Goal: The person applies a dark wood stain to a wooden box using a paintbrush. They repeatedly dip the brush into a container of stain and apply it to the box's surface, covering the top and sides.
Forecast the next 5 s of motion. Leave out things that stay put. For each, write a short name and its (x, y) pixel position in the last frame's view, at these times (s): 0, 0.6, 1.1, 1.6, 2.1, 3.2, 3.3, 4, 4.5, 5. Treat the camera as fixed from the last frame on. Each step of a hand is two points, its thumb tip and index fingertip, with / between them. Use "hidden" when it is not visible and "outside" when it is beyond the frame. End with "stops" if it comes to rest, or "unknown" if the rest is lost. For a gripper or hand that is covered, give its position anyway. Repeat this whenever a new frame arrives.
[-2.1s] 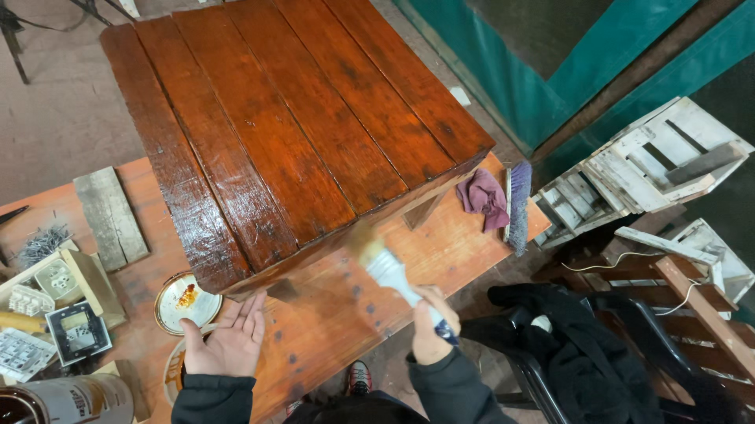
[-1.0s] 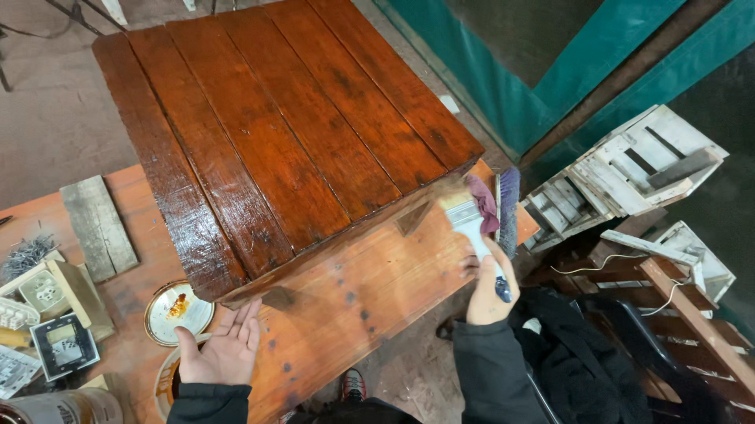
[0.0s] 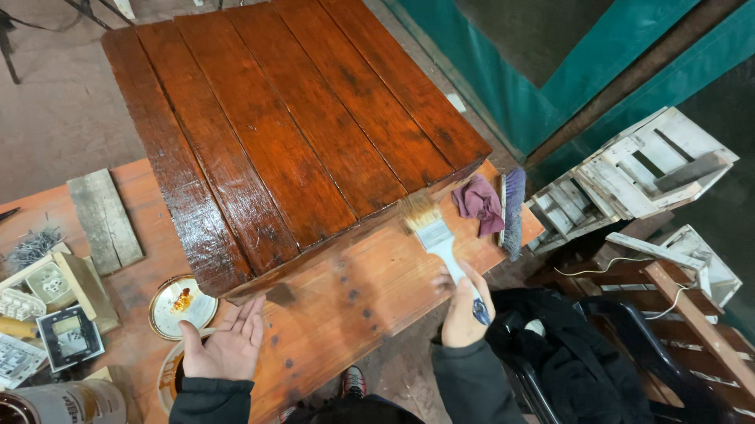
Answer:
white-handled paintbrush: (445, 253) (385, 282) (436, 259) (399, 277) (389, 278) (360, 294) (370, 298) (387, 288) (391, 295) (367, 298)
right hand: (467, 281)/(461, 263) (408, 309)/(399, 289) (460, 288)/(450, 272) (423, 303)/(415, 289) (413, 304)/(404, 287) (389, 318)/(376, 302) (400, 321)/(384, 309) (398, 323)/(393, 296) (409, 323)/(400, 303) (383, 334)/(379, 313)

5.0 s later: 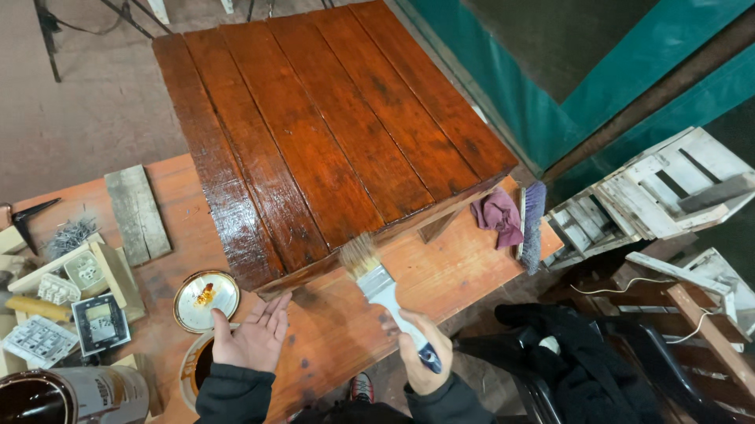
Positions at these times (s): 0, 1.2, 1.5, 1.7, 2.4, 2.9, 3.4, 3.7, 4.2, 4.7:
white-handled paintbrush: (387, 299) (368, 310) (370, 310) (372, 305) (352, 321) (324, 340) (329, 333) (319, 338) (304, 351) (294, 287)
left hand: (210, 311)/(273, 297) (207, 310)/(273, 296) (207, 311)/(271, 294) (207, 311)/(271, 295) (208, 313)/(270, 295) (214, 311)/(269, 299) (206, 314)/(268, 298) (196, 319)/(256, 301) (176, 317)/(241, 303) (168, 335)/(233, 323)
right hand: (402, 336)/(399, 314) (378, 350)/(380, 323) (380, 352)/(383, 324) (378, 344)/(381, 316) (359, 368)/(367, 332) (337, 391)/(344, 357) (334, 383)/(345, 347) (323, 390)/(336, 351) (306, 410)/(321, 366) (299, 306)/(307, 288)

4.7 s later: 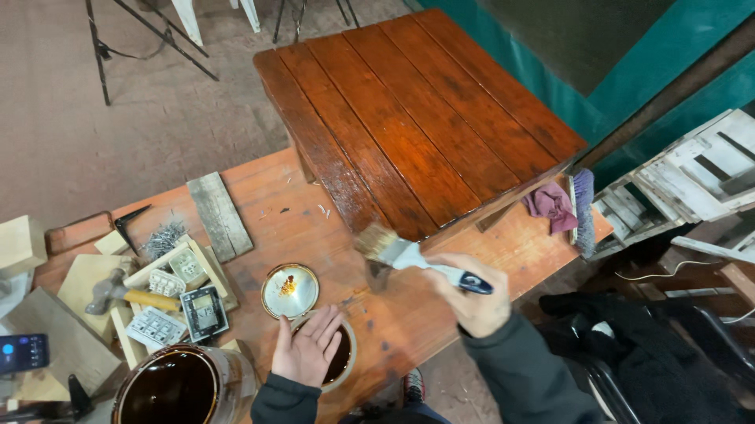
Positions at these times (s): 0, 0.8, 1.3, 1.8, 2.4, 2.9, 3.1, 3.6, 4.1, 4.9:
white-handled paintbrush: (419, 260) (470, 226) (390, 207) (405, 229) (461, 309) (428, 311) (434, 303) (451, 303) (463, 289) (436, 298)
left hand: (282, 317)/(329, 308) (288, 317)/(335, 312) (280, 326)/(328, 319) (284, 322)/(331, 317) (307, 302)/(348, 302) (314, 300)/(353, 296) (319, 300)/(357, 295) (324, 303)/(359, 291) (322, 308)/(362, 288) (325, 325)/(353, 303)
right hand: (427, 276)/(430, 261) (492, 248)/(480, 241) (392, 198)/(392, 197) (410, 218)/(413, 217) (504, 326)/(477, 317) (449, 347)/(440, 332) (456, 336)/(444, 323) (485, 343)/(463, 326) (480, 315)/(471, 305) (458, 324)/(445, 308)

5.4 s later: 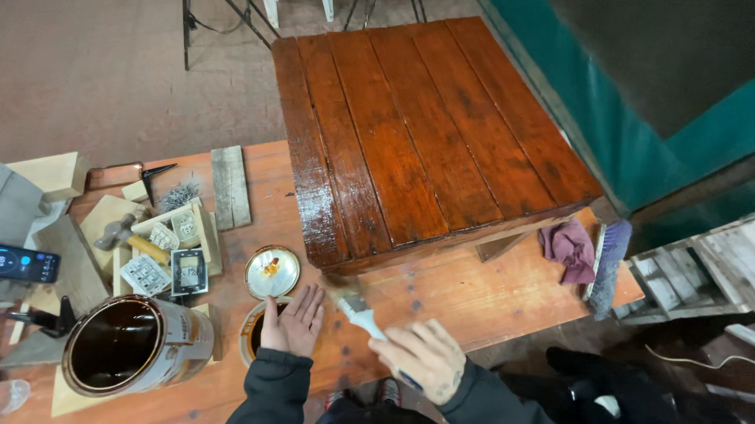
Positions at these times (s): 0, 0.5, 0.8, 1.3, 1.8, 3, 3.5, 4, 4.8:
white-handled paintbrush: (367, 322) (369, 327) (365, 332) (385, 318) (461, 304) (421, 308) (375, 328) (353, 341) (410, 331)
left hand: (267, 296)/(308, 287) (263, 287)/(305, 283) (259, 280)/(302, 278) (256, 281)/(300, 279) (253, 282)/(298, 283) (249, 291)/(295, 291) (250, 289)/(295, 289) (245, 289)/(291, 289) (243, 281)/(289, 283)
right hand: (380, 352)/(373, 339) (382, 361)/(376, 346) (376, 368)/(372, 351) (391, 348)/(386, 333) (481, 337)/(477, 323) (431, 339)/(427, 325) (387, 352)/(373, 340) (364, 377)/(359, 361) (418, 359)/(413, 354)

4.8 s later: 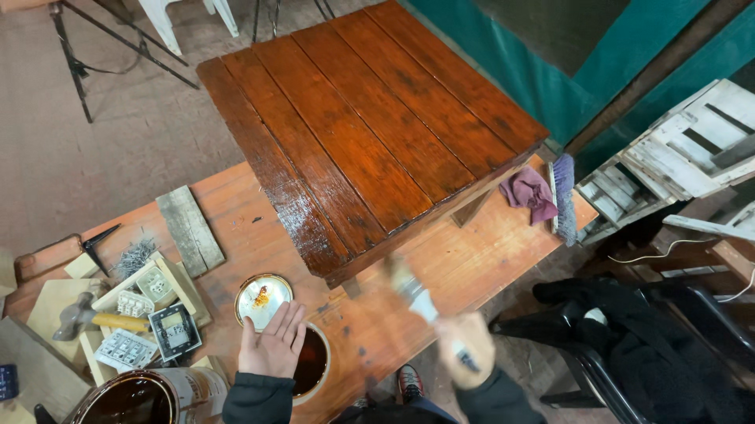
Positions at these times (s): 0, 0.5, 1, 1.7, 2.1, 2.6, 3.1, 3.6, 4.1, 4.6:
white-handled paintbrush: (426, 310) (487, 262) (505, 272) (560, 215) (548, 206) (551, 209) (532, 215) (541, 211) (523, 227) (529, 221)
left hand: (242, 319)/(288, 306) (240, 317)/(285, 306) (272, 308)/(308, 306) (358, 283)/(388, 258) (369, 286)/(389, 257) (390, 273)/(410, 247) (383, 272)/(412, 247) (352, 280)/(379, 257) (368, 272)/(397, 251) (358, 273)/(392, 252)
right hand: (442, 333)/(436, 330) (502, 292)/(498, 279) (534, 299)/(523, 286) (598, 238)/(578, 229) (569, 221)/(557, 216) (576, 226)/(565, 220) (554, 227)/(542, 227) (564, 228)/(554, 224) (541, 242)/(534, 238) (550, 230)/(539, 239)

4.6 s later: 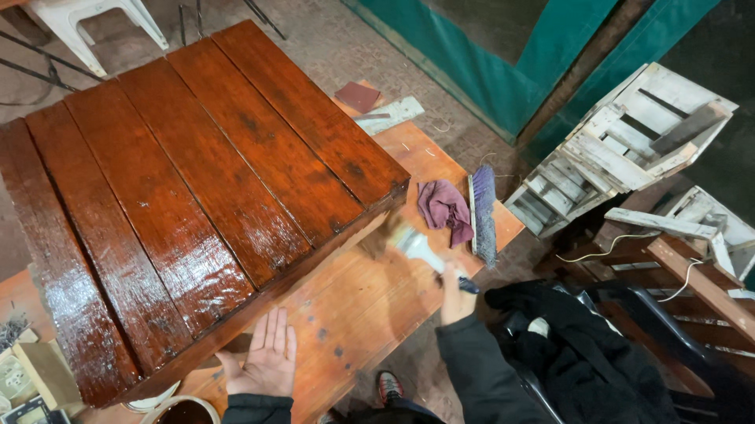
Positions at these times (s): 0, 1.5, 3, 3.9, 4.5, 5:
white-handled paintbrush: (429, 257) (415, 269) (392, 281) (384, 288) (386, 290) (378, 309)
left hand: (215, 354)/(268, 315) (237, 341)/(268, 317) (227, 349)/(267, 319) (225, 355)/(263, 322) stops
right hand: (450, 265)/(441, 276) (440, 283)/(426, 272) (414, 290)/(397, 284) (403, 302)/(388, 295) (406, 303)/(387, 307) (405, 322)/(379, 330)

